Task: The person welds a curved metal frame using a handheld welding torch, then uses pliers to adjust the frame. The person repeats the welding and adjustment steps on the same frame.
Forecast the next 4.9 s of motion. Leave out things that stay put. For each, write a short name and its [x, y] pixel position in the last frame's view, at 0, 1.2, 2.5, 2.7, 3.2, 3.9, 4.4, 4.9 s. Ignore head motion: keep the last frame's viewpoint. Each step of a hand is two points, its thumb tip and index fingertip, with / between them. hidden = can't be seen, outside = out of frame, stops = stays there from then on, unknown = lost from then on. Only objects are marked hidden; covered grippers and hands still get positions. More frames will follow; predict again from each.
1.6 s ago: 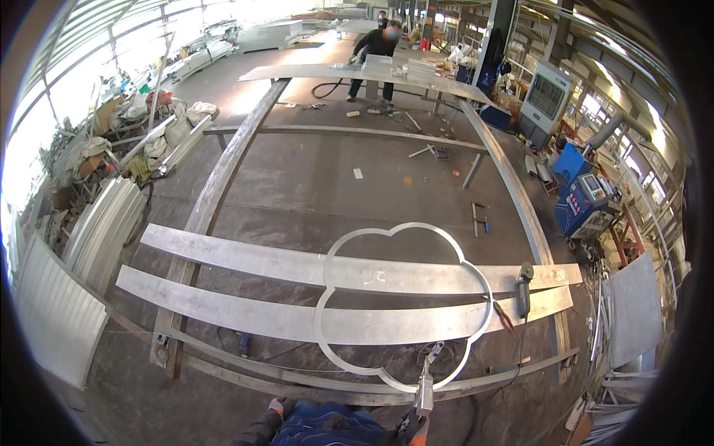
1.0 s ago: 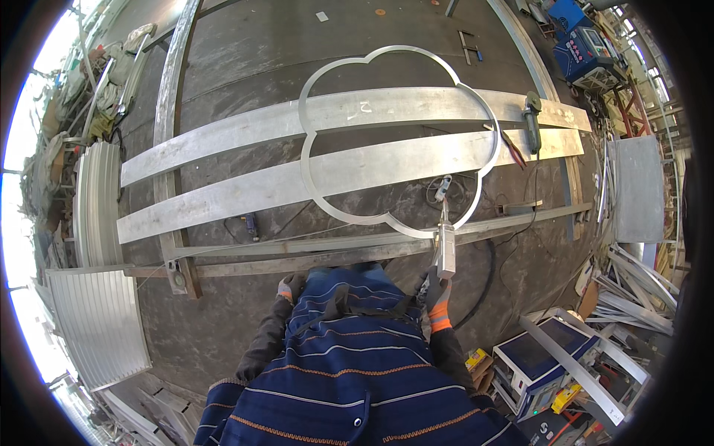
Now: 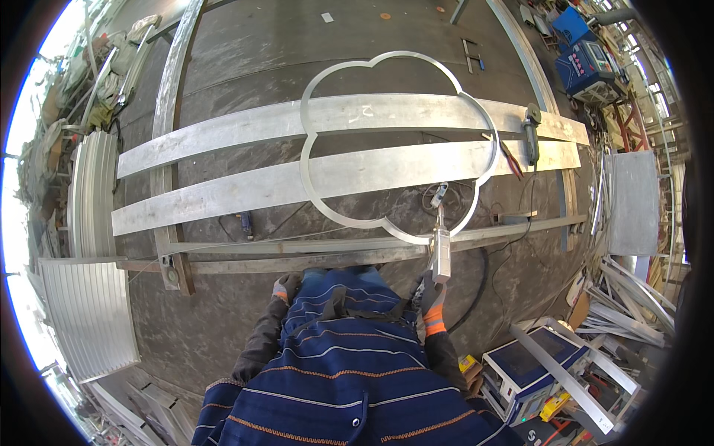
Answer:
handheld welding torch: [441, 255] [440, 253] hidden hidden [422, 226] [423, 220] [415, 235] [378, 268]

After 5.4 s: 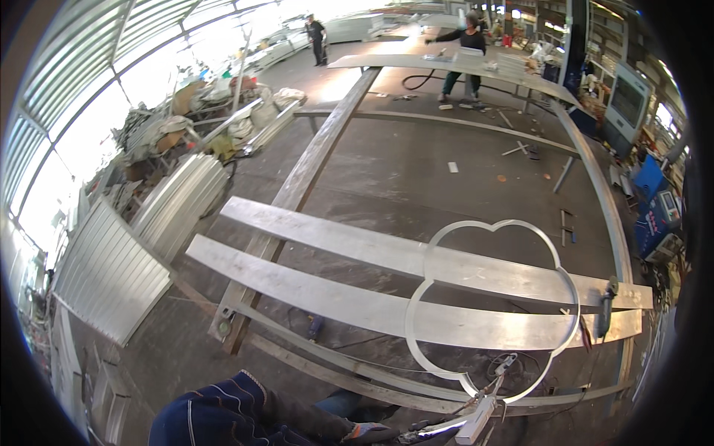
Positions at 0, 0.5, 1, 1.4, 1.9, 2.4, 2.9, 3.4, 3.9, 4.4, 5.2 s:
handheld welding torch: [473, 421] [455, 424] [447, 432] [429, 433] [427, 432] [430, 434] [431, 437] [429, 439] [429, 442] [424, 445] [429, 437]
left hand: [391, 433]/[393, 432] [375, 421]/[382, 420] [435, 377]/[442, 365] [443, 378]/[452, 372] [446, 378]/[454, 373] [457, 375]/[454, 379] [461, 377]/[463, 377] [463, 381]/[463, 380] [447, 378]/[452, 371] [440, 382]/[448, 375] [454, 385]/[461, 380]
right hand: [470, 407]/[456, 406] [443, 422]/[428, 417] [433, 438]/[414, 418] [419, 439]/[395, 418] [415, 433]/[405, 415] [410, 437]/[406, 418] [413, 440]/[413, 424] [403, 434]/[411, 421] [409, 444]/[411, 427] outside/[405, 432] [418, 443]/[414, 426]

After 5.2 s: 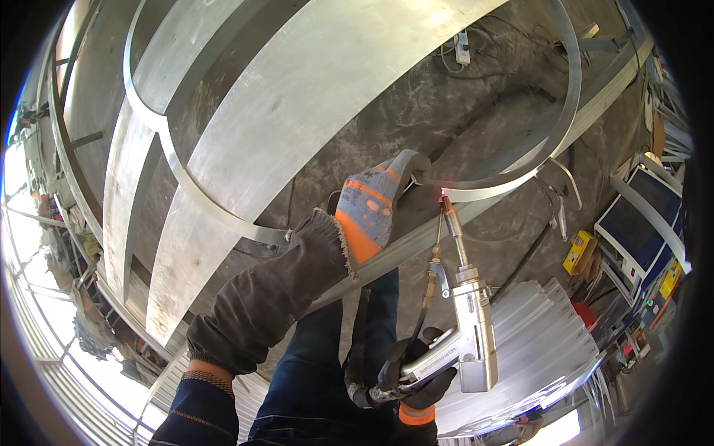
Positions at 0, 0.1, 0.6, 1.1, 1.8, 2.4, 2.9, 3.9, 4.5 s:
handheld welding torch: [471, 329] [472, 328] [468, 324] [475, 327] [461, 331] [472, 331] [467, 326] [433, 317] [431, 329]
flower-shaped curved metal frame: [428, 184] [433, 187] [443, 189] [423, 177] [420, 177] [422, 183] [418, 180] stops
left hand: [425, 203]/[430, 179] [422, 199]/[431, 171] [431, 185]/[425, 184] [376, 207]/[384, 182] [368, 225]/[378, 191] [369, 233]/[382, 190] [366, 231]/[380, 192] [366, 218]/[375, 194] [366, 222]/[374, 196]
right hand: [459, 364]/[431, 329] [460, 362]/[432, 327] [463, 366]/[414, 330] [456, 367]/[419, 333] [451, 361]/[419, 321] [446, 369]/[424, 328] [442, 361]/[409, 329] [431, 355]/[367, 330] [421, 375]/[356, 349]

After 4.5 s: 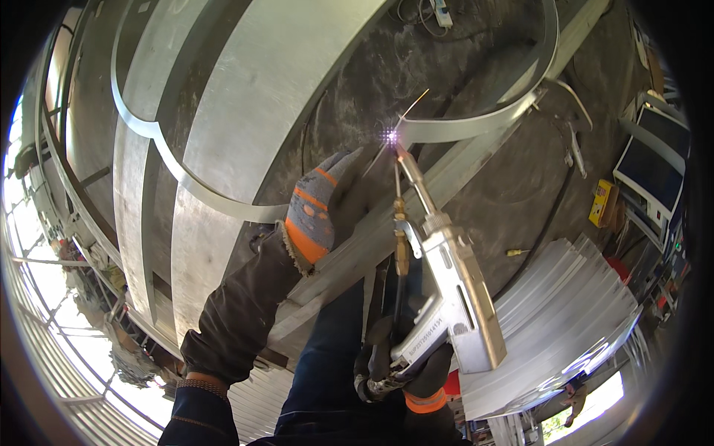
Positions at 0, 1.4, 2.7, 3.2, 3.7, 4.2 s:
handheld welding torch: [457, 292] [502, 307] [558, 245] [515, 312] [504, 320] [499, 312]
flower-shaped curved metal frame: [406, 129] [423, 139] [399, 146] [418, 128] [431, 149] [429, 147]
left hand: [366, 183]/[368, 154] [381, 184]/[386, 172] [382, 185]/[366, 159] [360, 212]/[343, 179] [391, 224]/[376, 192] [386, 222]/[386, 182]
right hand: [452, 347]/[378, 328] [476, 345]/[438, 325] [504, 288]/[477, 307] [479, 337]/[450, 323] [445, 334]/[448, 354] [465, 337]/[427, 344]

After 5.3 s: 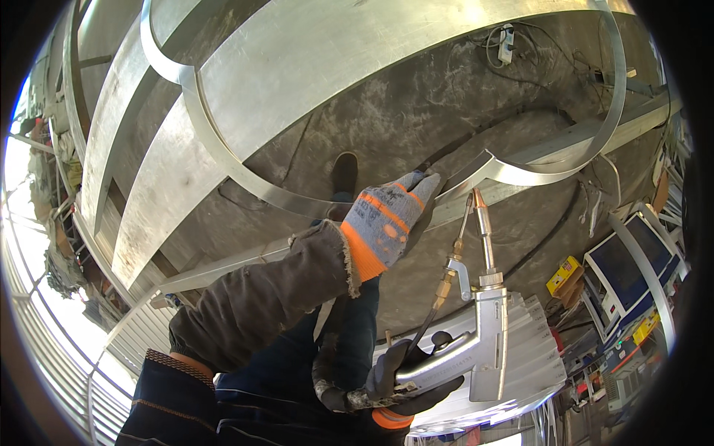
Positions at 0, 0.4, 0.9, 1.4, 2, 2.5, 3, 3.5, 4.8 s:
handheld welding torch: [484, 340] [474, 332] [459, 320] [448, 319] [466, 344] [465, 352] [465, 348] [453, 340] [437, 354]
flower-shaped curved metal frame: [492, 166] [485, 163] [464, 155] [460, 152] [468, 155] [486, 162] [494, 164] [487, 160] [479, 156]
left hand: [417, 209]/[429, 181] [415, 204]/[431, 174] [407, 199]/[416, 173] [399, 206]/[417, 174] [387, 210]/[401, 180] [396, 222]/[400, 184] [391, 227]/[409, 184] [394, 210]/[410, 186] [382, 216]/[406, 182]
right hand: [455, 358]/[405, 350] [455, 365]/[381, 352] [444, 369]/[376, 336] [450, 368]/[360, 343] [428, 381]/[405, 339] [410, 348]/[389, 359] [384, 342]/[400, 359] [443, 379]/[363, 344] [422, 380]/[366, 343]

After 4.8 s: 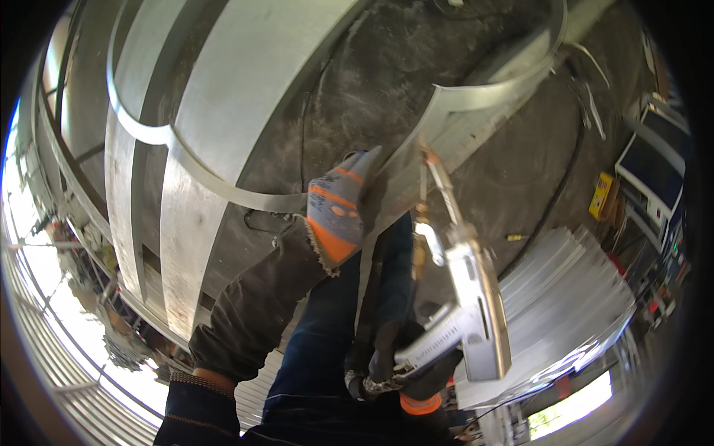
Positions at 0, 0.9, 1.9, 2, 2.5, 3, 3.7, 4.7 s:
handheld welding torch: [473, 310] [485, 304] [454, 295] [453, 294] [461, 327] [481, 316] [488, 307] [460, 311]
flower-shaped curved metal frame: [441, 97] [455, 97] [446, 96] [445, 95] [447, 97] [460, 107] [459, 102] [457, 98]
left hand: [372, 188]/[381, 149] [372, 193]/[378, 152] [363, 192]/[371, 155] [368, 190]/[374, 154] [367, 192]/[372, 160] [371, 213]/[355, 181] [372, 210]/[370, 173] [364, 195]/[372, 168]
right hand: [466, 341]/[398, 316] [461, 320]/[392, 334] [463, 341]/[365, 330] [460, 342]/[363, 328] [452, 365]/[373, 346] [429, 326]/[401, 353] [465, 329]/[404, 340] [462, 351]/[373, 344]

